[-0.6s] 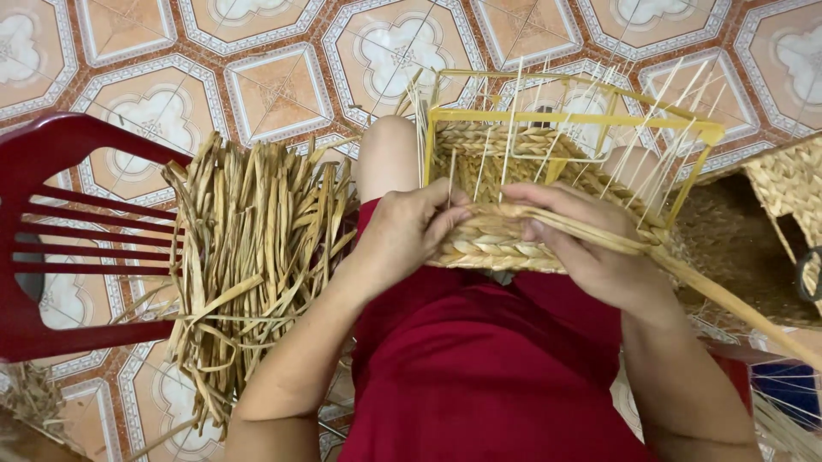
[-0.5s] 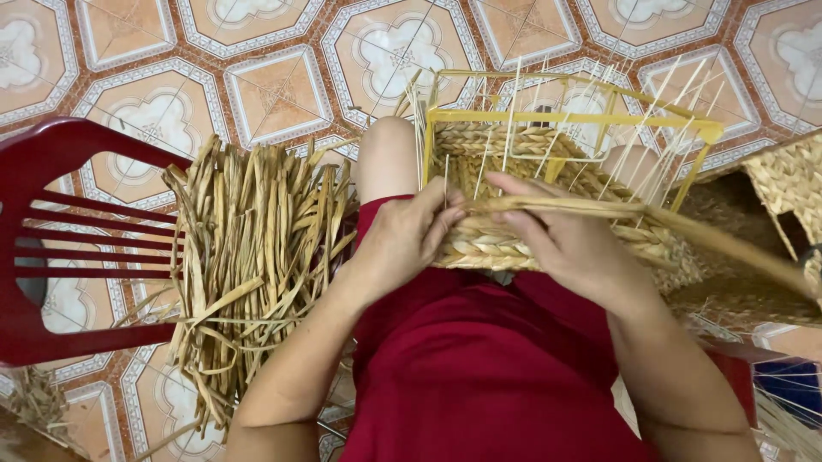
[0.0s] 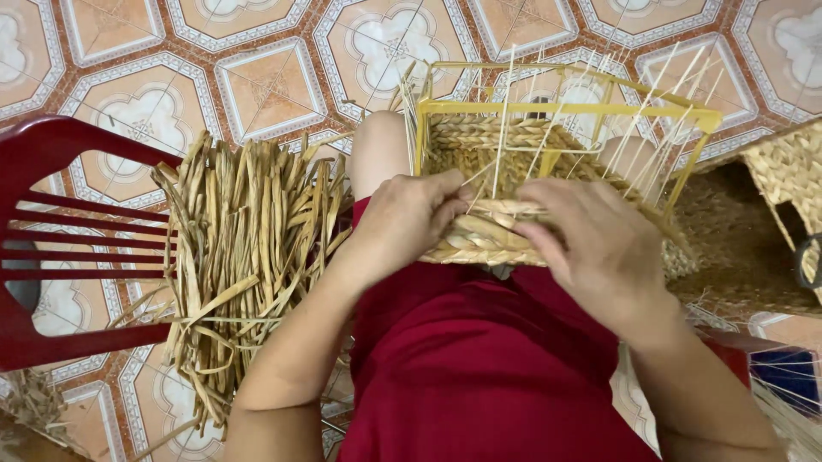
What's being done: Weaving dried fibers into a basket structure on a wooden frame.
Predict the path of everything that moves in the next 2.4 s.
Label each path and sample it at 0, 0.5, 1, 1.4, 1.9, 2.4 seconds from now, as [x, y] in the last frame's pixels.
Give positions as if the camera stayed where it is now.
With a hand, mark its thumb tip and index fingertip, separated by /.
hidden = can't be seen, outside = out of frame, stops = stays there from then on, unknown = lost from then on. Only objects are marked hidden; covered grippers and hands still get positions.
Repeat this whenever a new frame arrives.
dried fiber strand: [591, 237] [578, 248] [602, 251] [589, 256] [561, 268] [572, 270]
dried fiber strand: hidden hidden [578, 181] [593, 178] [584, 213] [577, 225]
left hand: [464, 202]/[463, 197] [429, 189]/[432, 178] [491, 220]/[473, 214] [467, 208]/[465, 209] [490, 209]/[488, 202] [456, 195]/[461, 185]
right hand: [512, 233]/[521, 207] [547, 240]/[562, 224] [531, 261]/[528, 240] [512, 196]/[506, 192] [549, 230]/[551, 193] [571, 247]/[578, 227]

